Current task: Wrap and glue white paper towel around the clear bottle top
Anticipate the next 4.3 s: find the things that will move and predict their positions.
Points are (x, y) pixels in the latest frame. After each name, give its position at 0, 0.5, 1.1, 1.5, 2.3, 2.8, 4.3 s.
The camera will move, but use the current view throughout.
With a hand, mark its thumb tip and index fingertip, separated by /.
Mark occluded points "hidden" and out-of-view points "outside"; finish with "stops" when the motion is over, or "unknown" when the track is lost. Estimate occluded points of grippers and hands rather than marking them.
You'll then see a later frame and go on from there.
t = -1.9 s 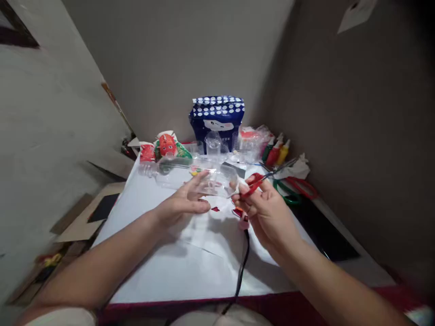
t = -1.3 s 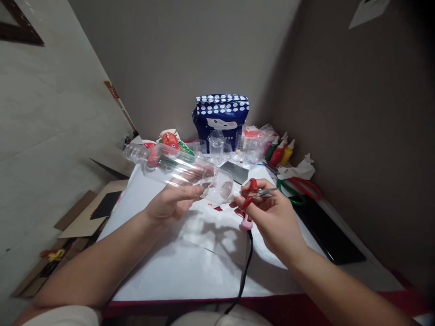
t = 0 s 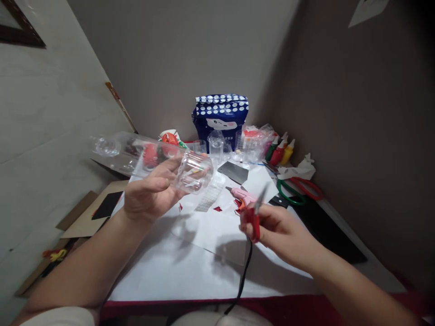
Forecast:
clear plastic bottle: (160, 160) (163, 163) (165, 165) (166, 165) (165, 167) (167, 168) (169, 177)
small red-handled scissors: (255, 214) (247, 235) (245, 234) (246, 240) (244, 230) (247, 233) (252, 249)
white paper towel strip: (210, 195) (209, 197) (210, 201) (209, 203) (210, 206) (212, 210) (209, 226)
left hand: (168, 181)/(190, 155) (163, 185)/(198, 159) (161, 185)/(197, 161) (159, 185)/(193, 161) (163, 189)/(192, 161) (160, 199)/(196, 166) (157, 210)/(198, 170)
right hand: (240, 226)/(249, 236) (256, 256)/(261, 260) (246, 257)/(257, 258) (247, 262)/(261, 262) (245, 264)/(258, 254) (253, 262)/(263, 257) (274, 282)/(265, 278)

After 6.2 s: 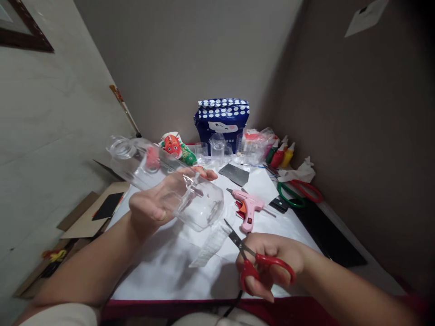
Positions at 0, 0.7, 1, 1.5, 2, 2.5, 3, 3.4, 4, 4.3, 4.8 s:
clear plastic bottle: (169, 179) (172, 183) (182, 171) (182, 167) (181, 169) (184, 173) (183, 172) (183, 174) (183, 174) (181, 173) (179, 172)
small red-handled scissors: (252, 256) (244, 268) (229, 239) (230, 244) (235, 245) (234, 248) (238, 252) (238, 254) (235, 254) (238, 253) (239, 243)
white paper towel strip: (209, 246) (199, 255) (194, 216) (194, 219) (202, 217) (201, 223) (207, 229) (204, 228) (204, 229) (207, 233) (208, 224)
left hand: (167, 218)/(199, 175) (157, 216)/(202, 180) (167, 170)/(207, 167) (184, 183)/(208, 177) (184, 190)/(208, 176) (187, 192)/(214, 179) (188, 195)/(210, 180) (188, 198)/(210, 180) (189, 206)/(208, 180) (191, 205)/(209, 180) (190, 194)/(208, 177)
right hand: (283, 281)/(257, 291) (260, 305)/(258, 296) (227, 263)/(246, 265) (225, 273)/(246, 271) (245, 268)/(238, 269) (242, 280)/(240, 272) (241, 281)/(242, 275) (241, 286)/(246, 278) (238, 291)/(250, 275) (242, 289)/(250, 273) (256, 259)/(248, 274)

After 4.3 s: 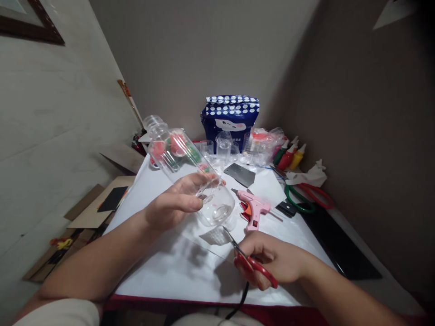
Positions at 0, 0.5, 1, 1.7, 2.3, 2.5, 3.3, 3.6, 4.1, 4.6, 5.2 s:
clear plastic bottle: (190, 171) (187, 170) (188, 169) (185, 169) (183, 168) (179, 166) (182, 191) (209, 246) (203, 251) (204, 256) (190, 256)
small red-handled scissors: (245, 257) (247, 247) (250, 250) (251, 251) (250, 257) (233, 272) (282, 170) (269, 173) (255, 179) (253, 187) (247, 255)
white paper towel strip: (216, 236) (217, 227) (214, 231) (218, 230) (218, 238) (210, 224) (256, 180) (244, 191) (220, 193) (224, 198) (217, 193)
left hand: (199, 206)/(219, 180) (199, 194)/(217, 176) (200, 190)/(216, 176) (200, 199)/(219, 179) (197, 199)/(215, 179) (193, 193)/(208, 169) (204, 220)/(218, 160) (209, 185)/(226, 185) (225, 197)/(227, 207) (226, 209)/(233, 213) (219, 198)/(235, 203)
right hand: (249, 295)/(257, 279) (267, 266)/(255, 280) (271, 263)/(267, 279) (271, 267)/(263, 280) (260, 276)/(257, 284) (245, 319)/(250, 287) (259, 177)/(263, 167) (250, 192)/(253, 175) (231, 195)/(235, 176) (235, 199)/(239, 183) (246, 275)/(268, 285)

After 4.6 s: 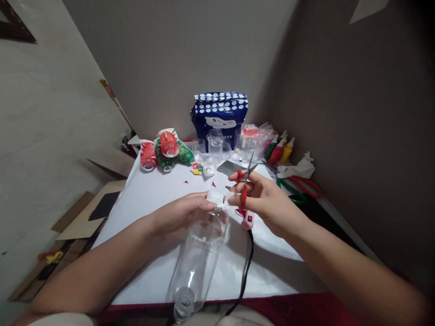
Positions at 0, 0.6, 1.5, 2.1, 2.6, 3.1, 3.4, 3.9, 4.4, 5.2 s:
clear plastic bottle: (198, 256) (184, 259) (192, 252) (195, 246) (194, 247) (195, 247) (195, 246) (194, 247) (196, 260) (194, 265)
small red-handled scissors: (245, 183) (243, 251) (236, 234) (240, 239) (238, 237) (236, 238) (236, 239) (237, 237) (267, 211) (254, 223)
white paper towel strip: (216, 197) (210, 192) (209, 193) (207, 198) (206, 198) (207, 198) (206, 199) (207, 199) (213, 202) (217, 209)
left hand: (218, 207)/(226, 210) (211, 197)/(229, 200) (212, 199)/(225, 197) (215, 204)/(219, 208) (214, 205)/(221, 197) (215, 205)/(220, 195) (214, 206)/(220, 197) (215, 205)/(223, 196) (216, 207)/(229, 198) (209, 205)/(226, 189)
right hand: (227, 196)/(231, 180) (242, 270)/(263, 278) (235, 249)/(252, 260) (237, 254)/(257, 268) (236, 254)/(257, 266) (233, 252)/(250, 265) (235, 255)/(250, 266) (238, 251)/(252, 266) (240, 222)/(242, 215) (264, 228)/(267, 230)

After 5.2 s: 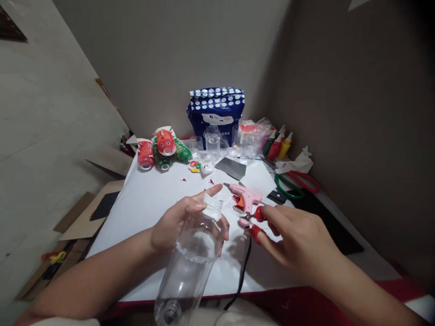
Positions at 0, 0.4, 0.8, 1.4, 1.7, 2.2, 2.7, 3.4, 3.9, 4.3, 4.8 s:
small red-handled scissors: (251, 220) (246, 222) (239, 220) (237, 216) (235, 215) (232, 215) (232, 215) (235, 219) (253, 214) (272, 203) (240, 212)
white paper towel strip: (213, 207) (213, 208) (210, 201) (210, 202) (210, 202) (211, 203) (211, 204) (212, 204) (208, 207) (209, 218) (209, 230)
left hand: (204, 204)/(222, 187) (208, 201)/(222, 190) (206, 194)/(223, 194) (208, 196)/(231, 204) (208, 197)/(232, 205) (211, 200)/(231, 207) (213, 197)/(230, 207) (213, 201)/(230, 208) (212, 212)/(232, 210) (217, 228)/(231, 220) (219, 242)/(227, 235)
right hand: (260, 225)/(263, 226) (258, 226)/(264, 229) (249, 227)/(256, 229) (245, 217)/(252, 221) (246, 216)/(250, 222) (242, 218)/(249, 222) (243, 217)/(249, 222) (244, 216)/(251, 224) (253, 225)/(265, 234) (236, 220)/(236, 215) (218, 235)/(231, 241)

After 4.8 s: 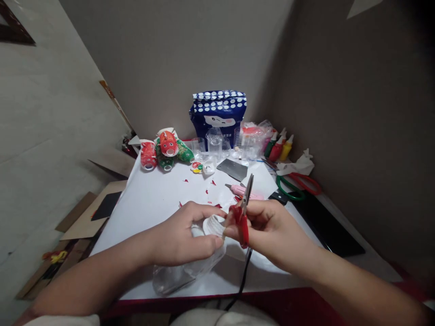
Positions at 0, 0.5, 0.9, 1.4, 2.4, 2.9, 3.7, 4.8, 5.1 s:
clear plastic bottle: (189, 260) (195, 237) (199, 235) (195, 257) (188, 203) (186, 196) (186, 195) (192, 192) (190, 190)
small red-handled scissors: (243, 211) (273, 205) (272, 215) (272, 215) (272, 215) (272, 215) (272, 215) hidden hidden
white paper towel strip: (213, 226) (208, 219) (208, 218) (209, 229) (203, 213) (200, 209) (199, 209) (207, 204) hidden
left hand: (222, 240)/(230, 233) (213, 231)/(224, 210) (211, 230)/(224, 188) (215, 250)/(229, 180) (186, 215)/(183, 181) (175, 203)/(173, 179) (173, 203)/(172, 181) (168, 201)/(163, 176) (166, 200)/(163, 176)
right hand: (221, 233)/(234, 240) (280, 210)/(285, 218) (274, 214)/(269, 213) (224, 230)/(211, 228) (213, 221)/(208, 218) (212, 220)/(209, 222) (217, 243)/(220, 251) (204, 187)/(204, 181) (192, 199)/(200, 173)

